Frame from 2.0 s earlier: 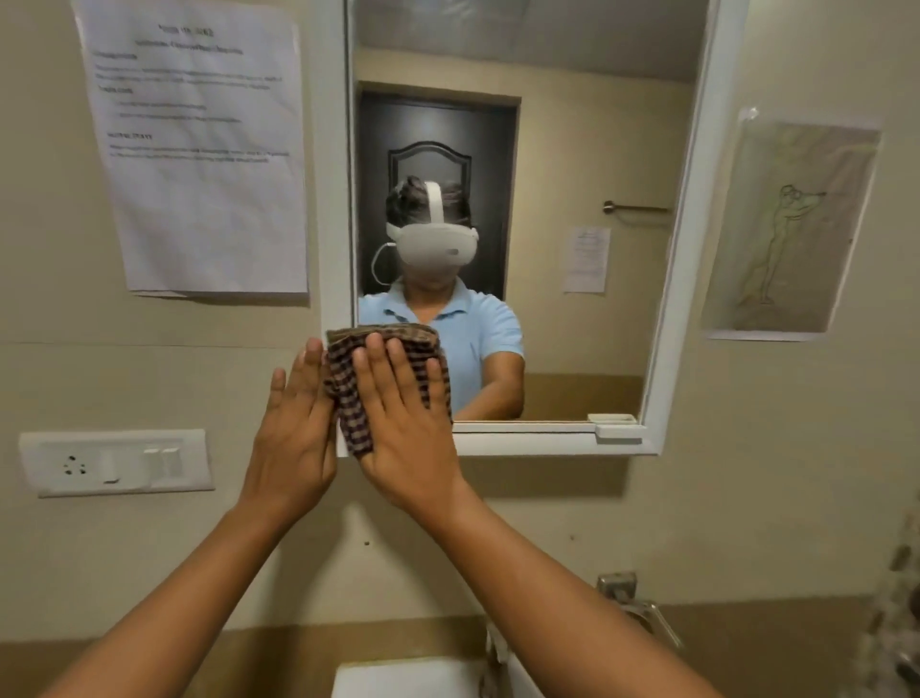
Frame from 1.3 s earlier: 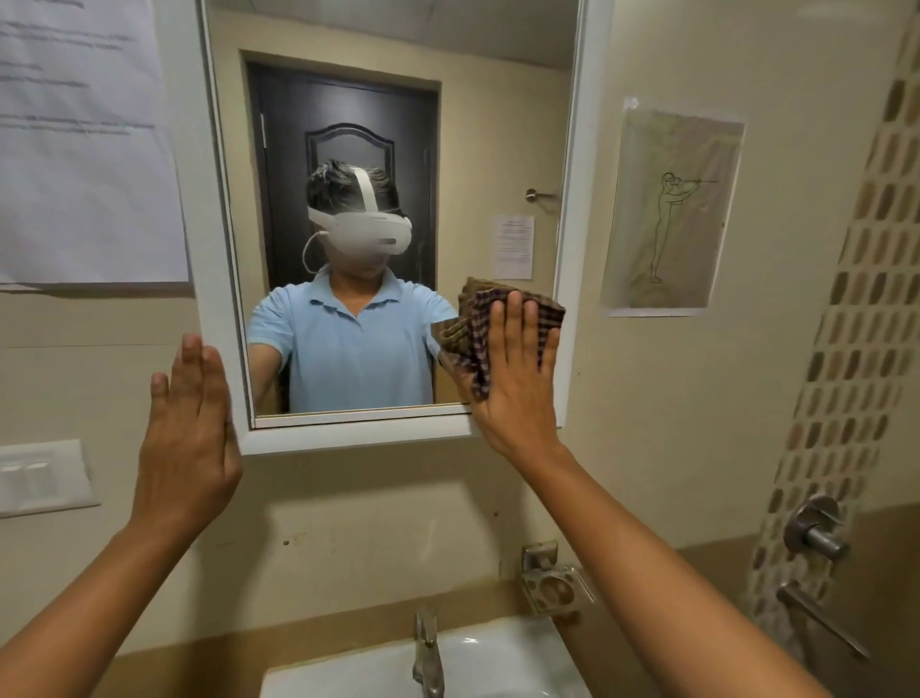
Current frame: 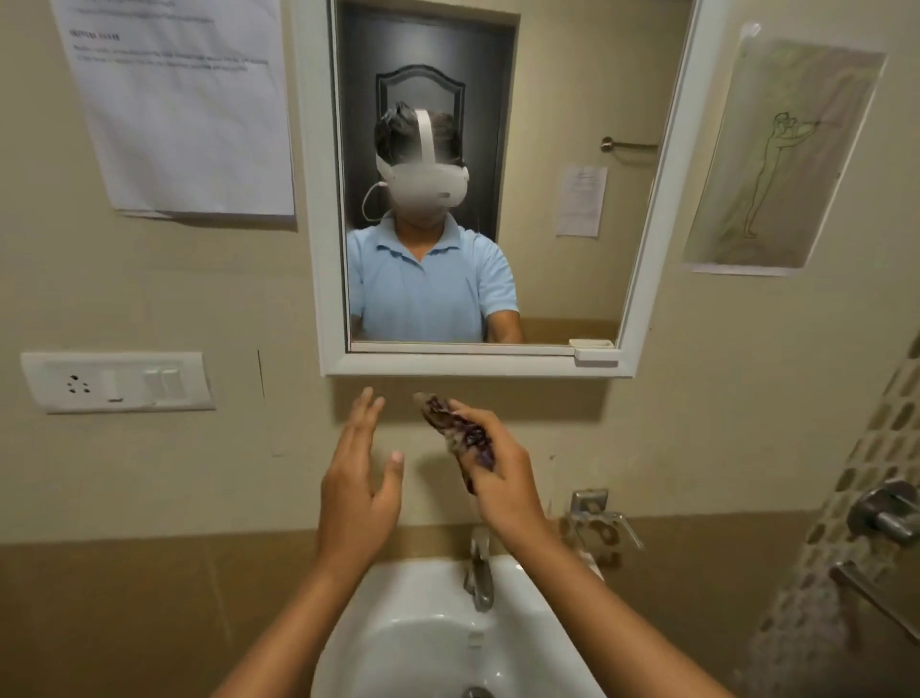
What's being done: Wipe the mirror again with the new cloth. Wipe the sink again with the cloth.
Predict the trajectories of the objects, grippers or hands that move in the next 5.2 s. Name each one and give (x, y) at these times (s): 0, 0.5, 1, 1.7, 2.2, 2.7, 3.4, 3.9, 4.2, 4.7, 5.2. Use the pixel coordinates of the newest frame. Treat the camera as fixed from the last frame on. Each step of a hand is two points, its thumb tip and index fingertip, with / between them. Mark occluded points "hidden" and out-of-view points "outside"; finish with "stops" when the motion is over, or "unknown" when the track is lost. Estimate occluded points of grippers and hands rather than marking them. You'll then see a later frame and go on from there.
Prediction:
brown checkered cloth: (460, 435) (507, 676) outside (421, 605) (412, 596) (432, 592) (368, 603) (434, 594) (436, 609) (505, 612) (519, 593)
left hand: (397, 449)/(383, 397) (502, 625)/(489, 624) (486, 691)/(491, 682) (398, 585)/(410, 573) (444, 636)/(427, 592) (483, 633)/(455, 580) (422, 642)/(376, 582) (441, 644)/(453, 577) (452, 655)/(457, 590) (524, 639)/(510, 584) (548, 614)/(523, 565)
right hand: (465, 457)/(446, 411) (521, 601)/(491, 607) outside/(493, 691) (447, 627)/(452, 614) (527, 618)/(521, 602) (564, 638)/(545, 620) (562, 637)/(539, 621) (575, 638)/(556, 602) (607, 649)/(581, 607) (612, 635)/(584, 607) (617, 620)/(605, 600)

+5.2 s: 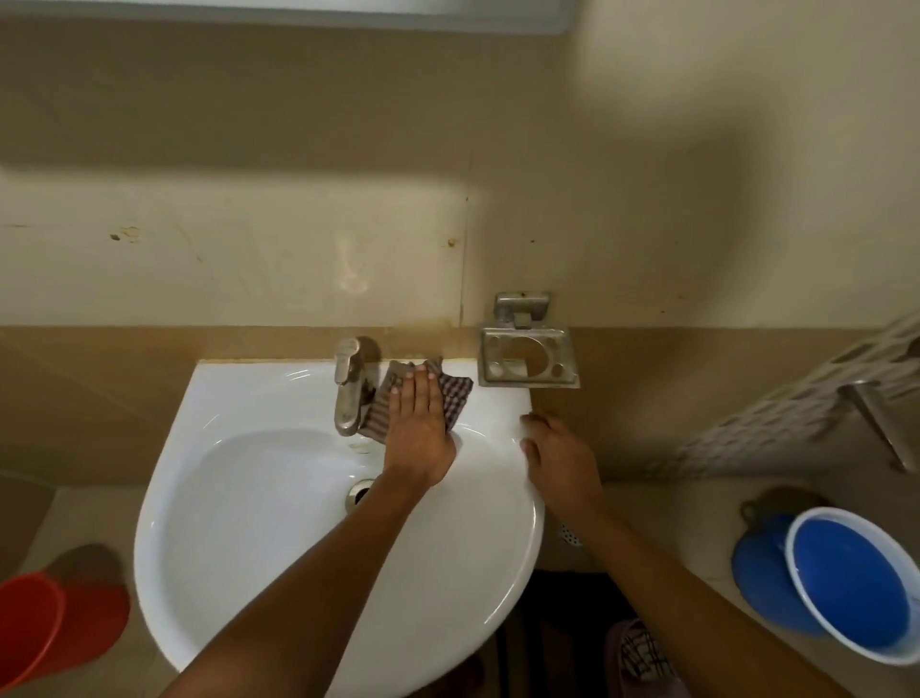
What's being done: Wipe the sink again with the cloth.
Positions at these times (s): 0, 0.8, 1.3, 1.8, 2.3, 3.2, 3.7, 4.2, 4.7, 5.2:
brown checkered cloth: (417, 400) (525, 491) (436, 630) (305, 657) (400, 665) (182, 543) (220, 545) (335, 597) (439, 504) (425, 450)
left hand: (450, 423)/(428, 369) (546, 533)/(558, 467) (476, 664)/(475, 586) (331, 696)/(343, 624) outside/(417, 637) (207, 572)/(214, 512) (236, 582)/(247, 521) (366, 628)/(357, 569) (481, 501)/(428, 480) (391, 423)/(412, 436)
right hand: (529, 440)/(525, 414) (576, 460)/(564, 447) (543, 532)/(551, 492) (539, 592)/(524, 582) (494, 588)/(487, 553) (398, 628)/(396, 619) (395, 627)/(398, 613) (472, 568)/(477, 534) (507, 541)/(517, 497) (516, 535)/(524, 504)

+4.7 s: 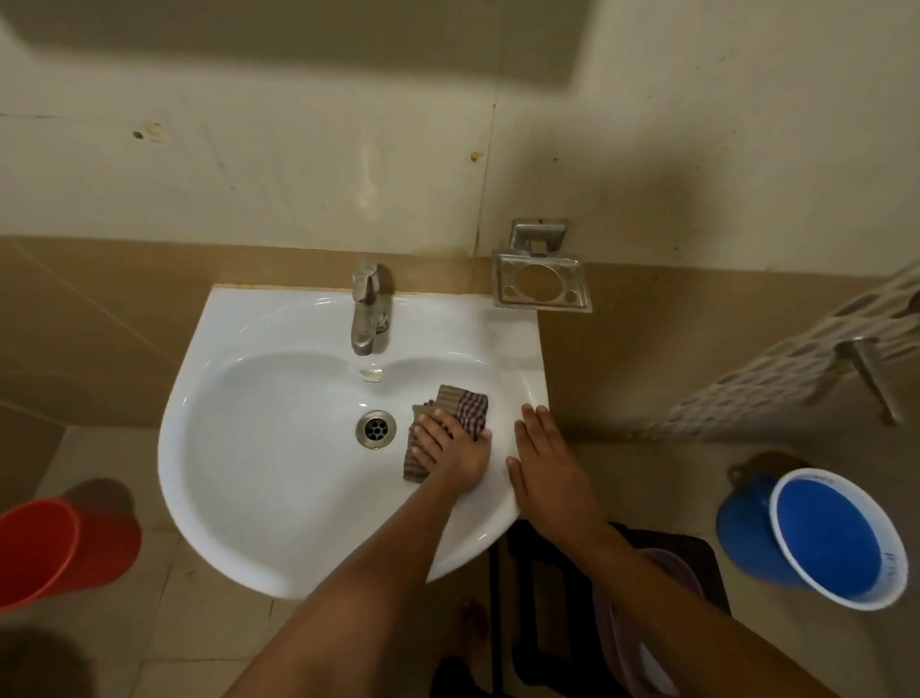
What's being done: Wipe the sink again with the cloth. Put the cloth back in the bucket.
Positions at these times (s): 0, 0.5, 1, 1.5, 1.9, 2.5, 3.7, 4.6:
brown checkered cloth: (446, 430) (434, 379) (330, 372) (358, 388) (430, 450) (337, 471) (311, 481) (657, 617)
left hand: (486, 427)/(435, 409) (402, 348)/(420, 368) (287, 350)/(307, 355) (369, 381)/(339, 374) (421, 476)/(449, 438) (345, 497)/(367, 465) (294, 452)/(311, 438) (652, 557)/(704, 596)
right hand: (512, 458)/(521, 421) (520, 453)/(528, 427) (519, 454)/(523, 432) (521, 457)/(520, 431) (523, 460)/(524, 430) (523, 466)/(518, 432) (324, 476)/(340, 450) (645, 588)/(631, 566)

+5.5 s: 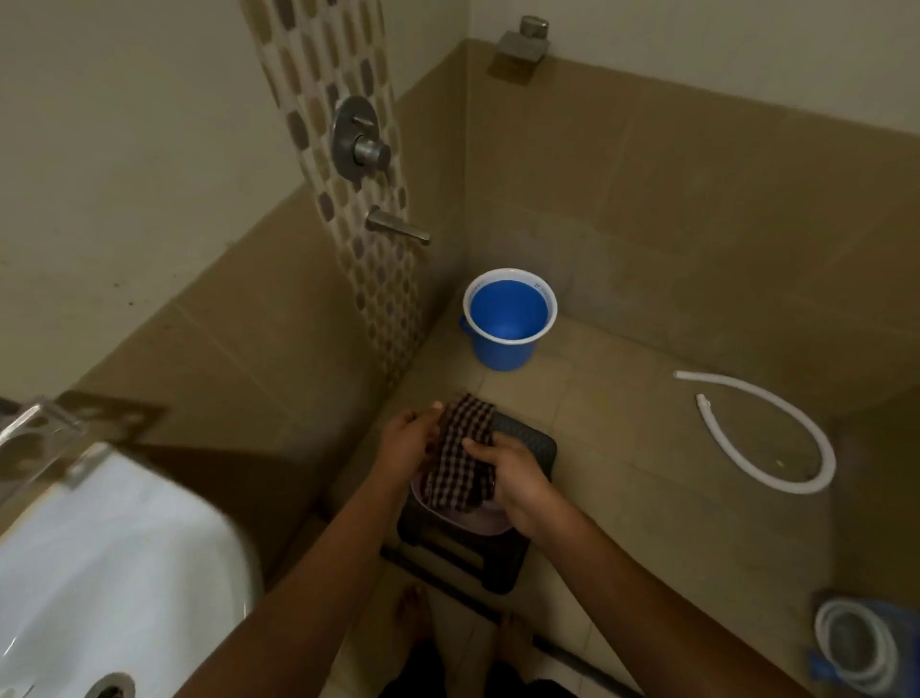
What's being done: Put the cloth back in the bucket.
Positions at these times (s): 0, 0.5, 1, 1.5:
brown checkered cloth: (460, 453) (453, 451) (459, 466) (458, 472)
left hand: (441, 409)/(448, 423) (446, 463)/(450, 450) (462, 478)/(452, 464) (461, 482)/(448, 474)
right hand: (462, 444)/(454, 436) (460, 455)/(460, 455) (514, 494)/(516, 496) (512, 501)/(518, 499)

